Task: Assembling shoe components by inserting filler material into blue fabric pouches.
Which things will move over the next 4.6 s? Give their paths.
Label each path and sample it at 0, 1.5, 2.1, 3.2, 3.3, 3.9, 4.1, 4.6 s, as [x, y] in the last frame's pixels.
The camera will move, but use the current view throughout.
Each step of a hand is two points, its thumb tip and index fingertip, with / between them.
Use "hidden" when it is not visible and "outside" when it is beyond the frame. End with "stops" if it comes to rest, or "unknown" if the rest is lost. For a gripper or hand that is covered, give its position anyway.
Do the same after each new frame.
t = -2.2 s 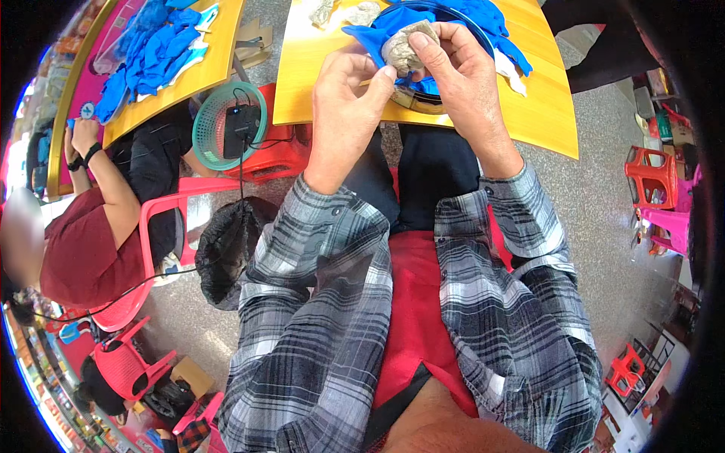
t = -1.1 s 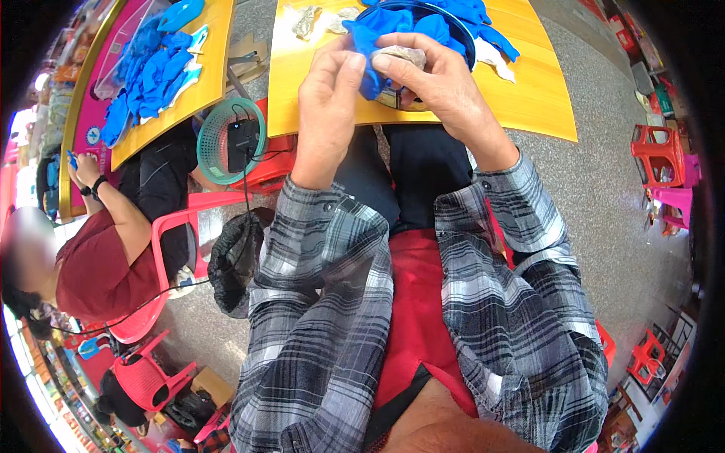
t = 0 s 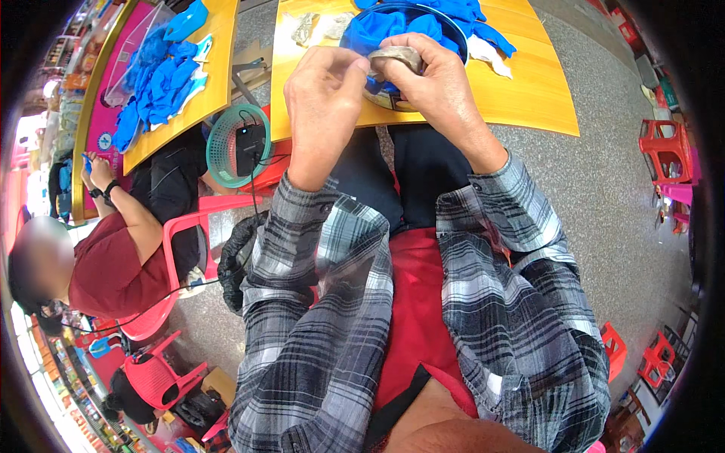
blue fabric pouch: [379, 77] [354, 56] [351, 55] [354, 71] [354, 71] [346, 68] [356, 68] [358, 61]
clear bag of beige filler: [395, 59] [379, 68] [379, 72] [366, 77] [367, 77] [358, 77] [367, 75] [370, 72]
left hand: [364, 64]/[356, 59] [365, 81]/[361, 81] [360, 78]/[359, 79] [348, 75]/[350, 73] [349, 76]/[351, 74] [344, 72]/[345, 73] [348, 76]/[349, 68] [365, 79]/[350, 63]
right hand: [380, 65]/[384, 52] [371, 73]/[374, 55] [379, 81]/[377, 65] [364, 80]/[363, 64] [364, 80]/[363, 65] [363, 79]/[366, 64] [366, 79]/[364, 61] [367, 80]/[378, 60]

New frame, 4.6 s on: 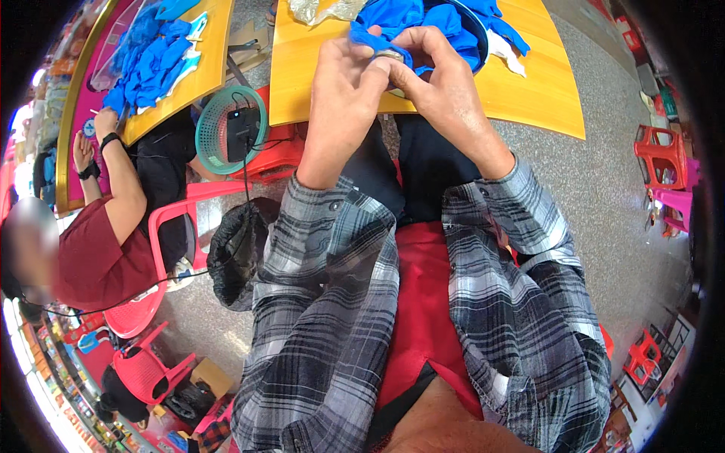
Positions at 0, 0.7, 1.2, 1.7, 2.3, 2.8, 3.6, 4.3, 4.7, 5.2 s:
blue fabric pouch: [376, 43] [370, 36] [370, 39] [365, 31] [375, 38] [385, 53] [374, 68] outside outside hidden
left hand: [383, 64]/[366, 45] [370, 49]/[363, 34] [370, 45]/[368, 34] [343, 35]/[364, 21] [363, 36]/[368, 24] [354, 69]/[350, 16] [357, 71]/[349, 56] [345, 16]/[341, 16] [321, 8]/[320, 8] [359, 296]/[384, 283]
right hand: [384, 64]/[396, 44] [391, 64]/[397, 41] [390, 60]/[391, 39] [384, 63]/[382, 47] [384, 48]/[376, 54] [404, 40]/[390, 62] [390, 57]/[385, 53] outside outside [565, 59]/outside

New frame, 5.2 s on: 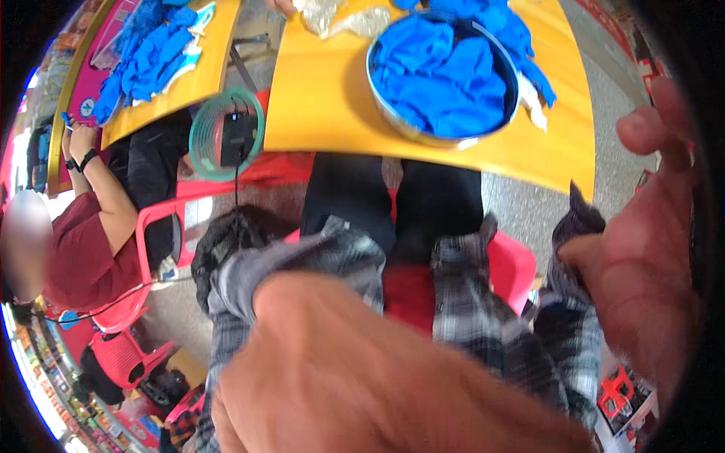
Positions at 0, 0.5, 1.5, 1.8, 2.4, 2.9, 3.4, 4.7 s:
left hand: [355, 379]/[377, 357] outside/[532, 447] [385, 49]/[398, 36] [384, 41]/[384, 35] [382, 30]/[370, 26] [381, 37]/[371, 32] [382, 43]/[392, 26] [400, 33]/[396, 24]

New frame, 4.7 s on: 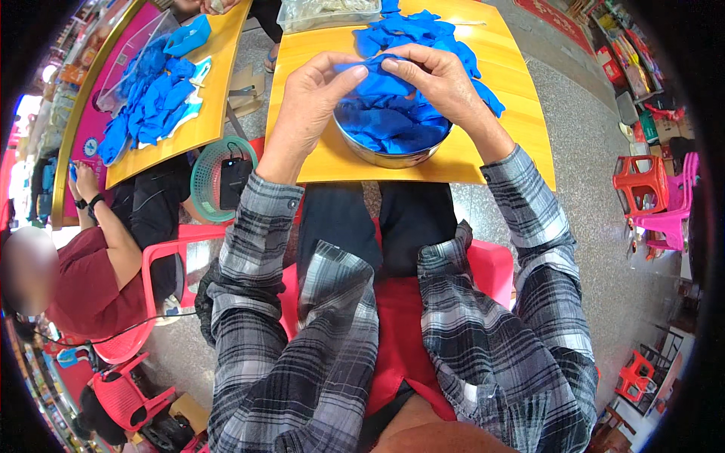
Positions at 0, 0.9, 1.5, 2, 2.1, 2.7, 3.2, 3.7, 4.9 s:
blue fabric pouch: [374, 77] [362, 88] [341, 106] [288, 138] [289, 138] [288, 141] [329, 92] [309, 92] [330, 114]
clear bag of beige filler: hidden [333, 73] [333, 73] [333, 73] [333, 73] [334, 61] [346, 61] [344, 82] [369, 101]
left hand: [362, 70]/[360, 63] [362, 100]/[358, 97] [331, 114]/[328, 110] [283, 143]/[283, 134] [284, 142]/[281, 133] [282, 147]/[280, 136] [318, 101]/[318, 78] [303, 105]/[305, 83] [315, 117]/[314, 105]
right hand: [388, 65]/[379, 58] [367, 101]/[368, 99] [342, 127]/[350, 124] [299, 120]/[305, 112] [317, 59]/[321, 54] [326, 60]/[333, 57] [326, 83]/[320, 67] [353, 84]/[334, 95] [374, 95]/[360, 82]

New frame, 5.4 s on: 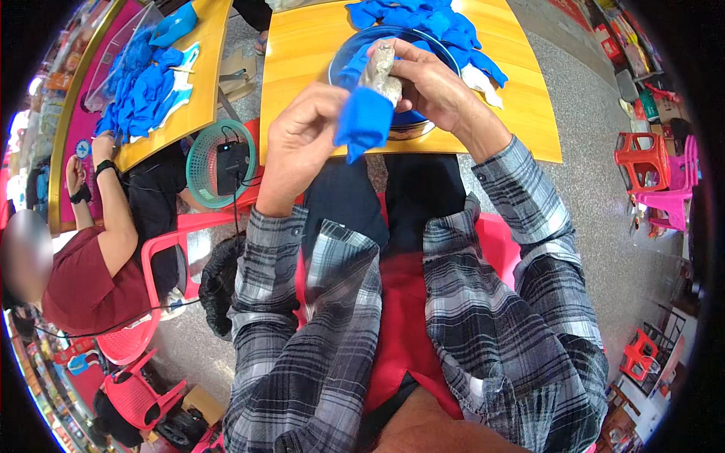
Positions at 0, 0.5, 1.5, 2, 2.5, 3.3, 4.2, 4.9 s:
blue fabric pouch: [364, 120] [333, 122] [360, 94] [351, 94] [350, 92] [330, 54] [345, 61] [346, 66]
clear bag of beige filler: [381, 74] [376, 91] [342, 60] [348, 56] [351, 53] [363, 108] [359, 100] [375, 98]
left hand: [345, 123]/[341, 113] [316, 129]/[323, 106] [351, 98]/[351, 85] [343, 91]/[340, 76] [349, 98]/[350, 79] [319, 75]/[310, 65] [338, 78]/[333, 75] [348, 92]/[345, 82]
right hand: [381, 55]/[363, 54] [381, 54]/[364, 55] [371, 66]/[353, 54] [355, 83]/[345, 61] [352, 73]/[343, 46] [348, 88]/[338, 80] [359, 92]/[358, 76] [357, 80]/[366, 73]

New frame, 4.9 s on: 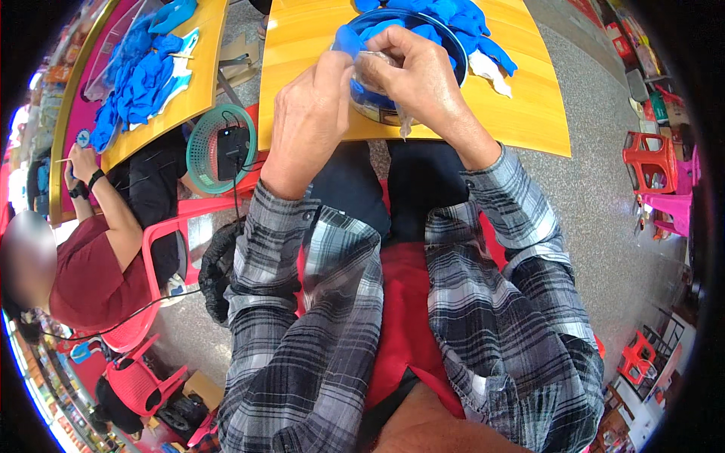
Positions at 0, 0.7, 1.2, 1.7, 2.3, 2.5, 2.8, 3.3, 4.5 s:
blue fabric pouch: [348, 48] [346, 51] [327, 49] [342, 51] [337, 53] [340, 51] [353, 55] [351, 51] [341, 57]
clear bag of beige filler: [379, 82] [376, 95] [357, 86] [368, 88] [361, 103] [364, 97] [360, 103] [362, 102] [350, 106]
left hand: [350, 75]/[347, 64] [359, 79]/[342, 65] [337, 75]/[329, 69] [348, 79]/[339, 66] [337, 72]/[330, 62] [336, 73]/[332, 64] [337, 72]/[328, 68] [347, 78]/[342, 64] [344, 65]/[339, 61]
right hand: [360, 63]/[370, 56] [365, 61]/[363, 55] [359, 74]/[351, 59] [359, 70]/[361, 58] [361, 67]/[358, 54] [358, 73]/[360, 64] [357, 82]/[366, 81] [363, 76]/[370, 76] [358, 83]/[365, 76]

